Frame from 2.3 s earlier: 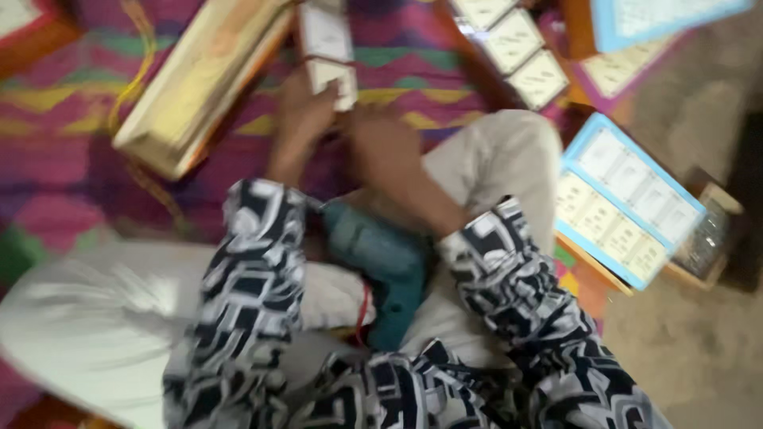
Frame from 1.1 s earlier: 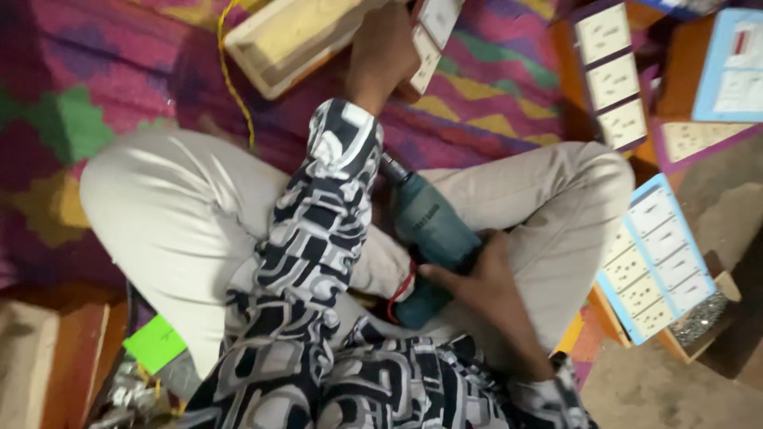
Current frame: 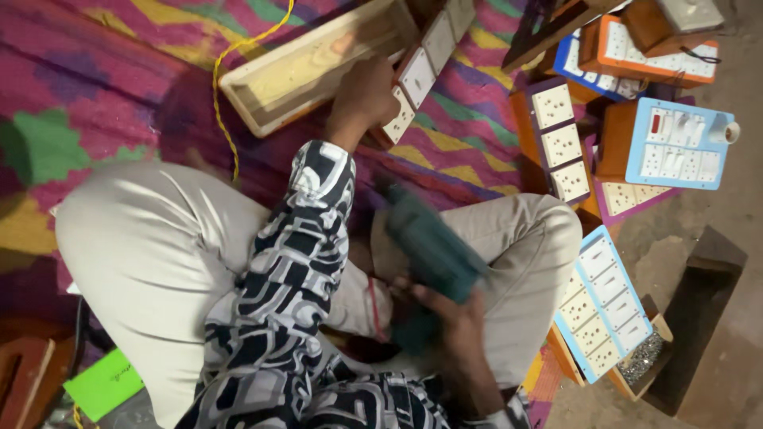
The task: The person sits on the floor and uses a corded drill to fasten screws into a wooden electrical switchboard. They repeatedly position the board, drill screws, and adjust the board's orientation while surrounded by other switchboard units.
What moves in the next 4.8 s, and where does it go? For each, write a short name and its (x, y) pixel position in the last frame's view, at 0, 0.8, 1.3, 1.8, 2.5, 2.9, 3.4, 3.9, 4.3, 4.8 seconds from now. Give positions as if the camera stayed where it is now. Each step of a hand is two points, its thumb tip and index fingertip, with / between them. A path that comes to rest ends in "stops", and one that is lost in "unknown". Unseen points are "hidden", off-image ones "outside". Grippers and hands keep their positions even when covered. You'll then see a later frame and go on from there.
teal corded drill: (434, 253) (482, 165) (483, 162) (485, 153) (500, 185) (494, 187) (495, 186) (494, 185) (500, 185) (496, 214)
long maroon switchboard panel with white switches and sockets: (427, 60) (434, 64) (434, 67) (434, 67) (437, 72) (437, 77) (437, 78) (438, 79) (441, 82) (445, 85)
left hand: (392, 95)/(391, 85) (388, 91)/(391, 74) (383, 101)/(388, 79) (383, 99)/(387, 78) (396, 119)/(394, 86) (404, 130)/(397, 101) (403, 132)/(396, 99) (403, 133)/(395, 102) (404, 132)/(401, 103) (411, 132)/(403, 105)
right hand: (421, 291)/(421, 266) (476, 210)/(479, 187) (475, 203)/(481, 182) (477, 196)/(482, 185) (494, 223)/(510, 191) (484, 223)/(496, 200) (483, 222)/(496, 200) (486, 221)/(500, 198) (491, 218)/(503, 191) (490, 256)/(502, 224)

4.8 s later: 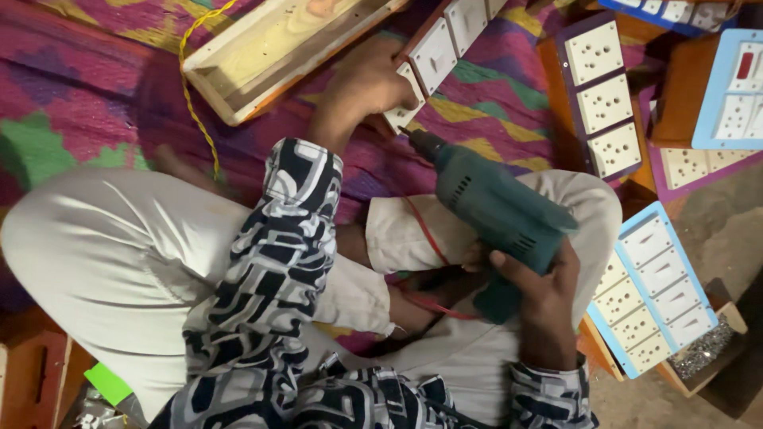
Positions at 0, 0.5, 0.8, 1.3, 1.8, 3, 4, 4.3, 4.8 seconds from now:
teal corded drill: (498, 209) (500, 210) (494, 210) (493, 203) (492, 204) (483, 202) (489, 197) (530, 176) (521, 175)
long maroon switchboard panel with white switches and sockets: (448, 38) (445, 36) (442, 37) (444, 35) (444, 36) (439, 46) (450, 41) (468, 44) (472, 39)
left hand: (409, 102)/(400, 68) (410, 114)/(412, 91) (401, 112)/(400, 97) (402, 108)/(395, 91) (406, 108)/(399, 89) (432, 58)/(400, 74) (407, 28)/(392, 55) (423, 69)/(420, 72) (422, 103)/(419, 75)
right hand: (496, 255)/(514, 215) (498, 257)/(510, 219) (491, 257)/(504, 219) (491, 250)/(502, 215) (487, 248)/(503, 211) (483, 248)/(499, 212) (488, 241)/(510, 204) (522, 228)/(543, 191) (512, 225)/(526, 196)

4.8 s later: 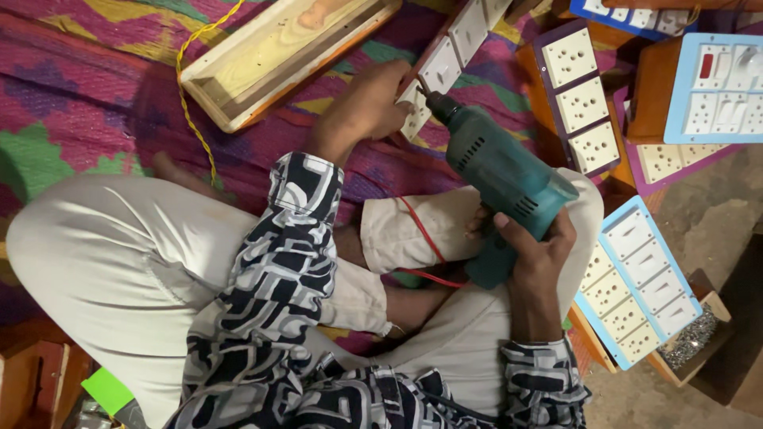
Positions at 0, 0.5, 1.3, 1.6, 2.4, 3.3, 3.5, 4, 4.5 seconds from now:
teal corded drill: (505, 170) (509, 168) (485, 174) (484, 175) (482, 177) (477, 177) (478, 179) (486, 175) (507, 176)
left hand: (410, 108)/(406, 81) (389, 102)/(404, 71) (387, 89)/(381, 72) (381, 87)/(380, 76) (383, 88)/(382, 73) (384, 80)/(383, 69) (383, 82)/(384, 72) (385, 84)/(385, 70) (413, 71)/(396, 82)
right hand: (499, 218)/(510, 190) (505, 214)/(515, 184) (481, 218)/(492, 186) (479, 216)/(494, 186) (478, 219)/(495, 189) (472, 222)/(496, 188) (471, 228)/(494, 195) (482, 217)/(507, 183) (509, 218)/(513, 188)

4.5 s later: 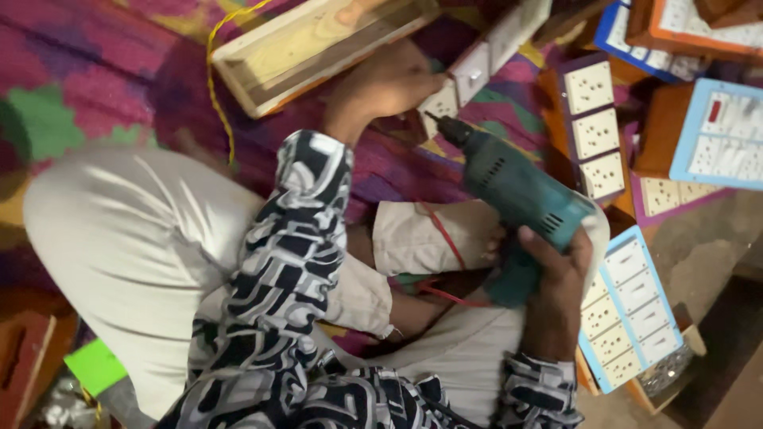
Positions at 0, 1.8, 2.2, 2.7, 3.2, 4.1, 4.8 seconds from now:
teal corded drill: (525, 193) (506, 228) (501, 236) (508, 223) (509, 228) (503, 220) (501, 210)
long maroon switchboard panel with white switches and sockets: (486, 56) (483, 69) (491, 62) (502, 72) (502, 72) (523, 43) (522, 31)
right hand: (523, 234)/(528, 205) (489, 260)/(524, 239) (474, 259)/(516, 227) (496, 251)/(522, 225) (497, 257)/(522, 228) (491, 247)/(512, 223) (487, 236)/(507, 214)

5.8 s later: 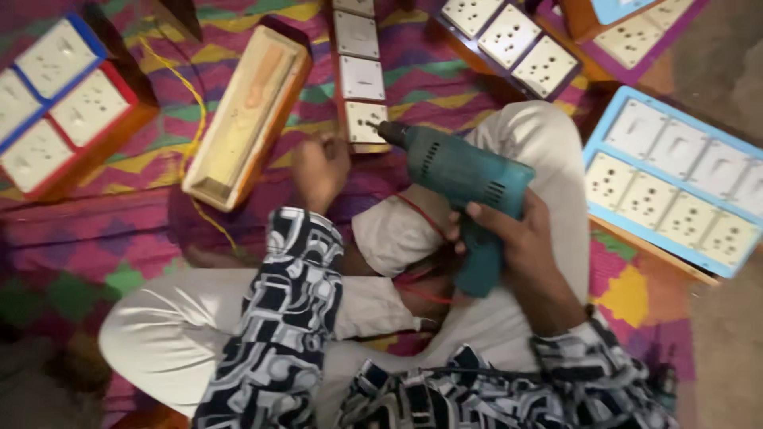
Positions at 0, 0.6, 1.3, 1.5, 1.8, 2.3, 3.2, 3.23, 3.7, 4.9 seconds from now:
teal corded drill: (467, 176) (471, 182) (470, 182) (471, 181) (471, 181) (459, 183) (439, 127) (440, 129) (450, 123) (446, 122)
long maroon switchboard panel with white switches and sockets: (359, 57) (367, 60) (368, 59) (367, 60) (366, 60) (365, 60) (347, 37) (347, 38) (354, 43) (344, 40)
left hand: (348, 133)/(348, 139) (362, 134)/(368, 148) (356, 133)/(361, 147) (356, 134)/(361, 146) (354, 131)/(361, 144) (349, 133)/(363, 132) (354, 121)/(345, 110) (355, 123)/(344, 107) (349, 115)/(358, 109) (351, 120)/(362, 109)
right hand: (475, 207)/(474, 187) (478, 215)/(475, 190) (477, 214)/(473, 189) (477, 215)/(473, 188) (476, 216)/(474, 188) (466, 218)/(469, 189) (454, 159)/(450, 130) (456, 159)/(452, 132) (467, 150)/(460, 131) (462, 154)/(452, 131)

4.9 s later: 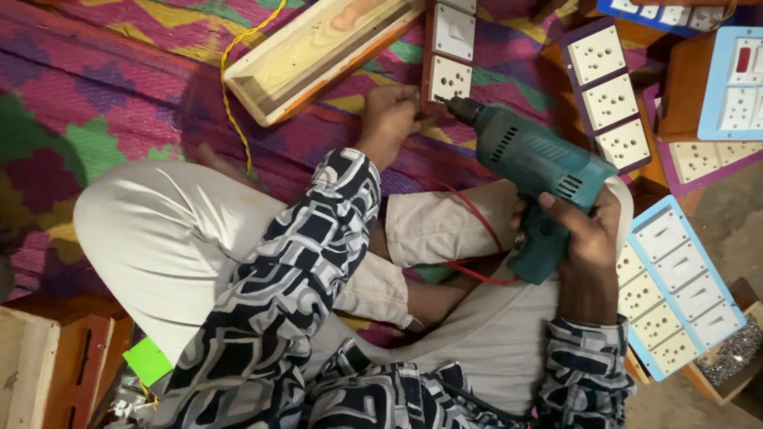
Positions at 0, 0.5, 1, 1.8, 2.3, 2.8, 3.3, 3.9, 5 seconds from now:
teal corded drill: (542, 161) (545, 159) (516, 147) (514, 138) (506, 119) (506, 120) (497, 123) (499, 125) (528, 122)
long maroon switchboard panel with white switches and sockets: (453, 20) (454, 15) (439, 11) (438, 15) (439, 19) (440, 19) (440, 17) (441, 28) (439, 27)
left hand: (419, 101)/(435, 96) (418, 95)/(429, 88) (386, 85)/(393, 79) (389, 73)/(390, 85) (393, 71)/(396, 89) (390, 70)/(389, 81) (386, 71)/(386, 73) (384, 66)/(376, 78) (384, 59)/(376, 75)
right hand: (545, 198)/(540, 171) (550, 198)/(544, 171) (524, 183)/(517, 163) (513, 175)/(526, 141) (507, 160)/(524, 115) (506, 160)/(522, 119) (495, 159)/(515, 118) (494, 163)/(515, 122) (528, 159)/(540, 131)

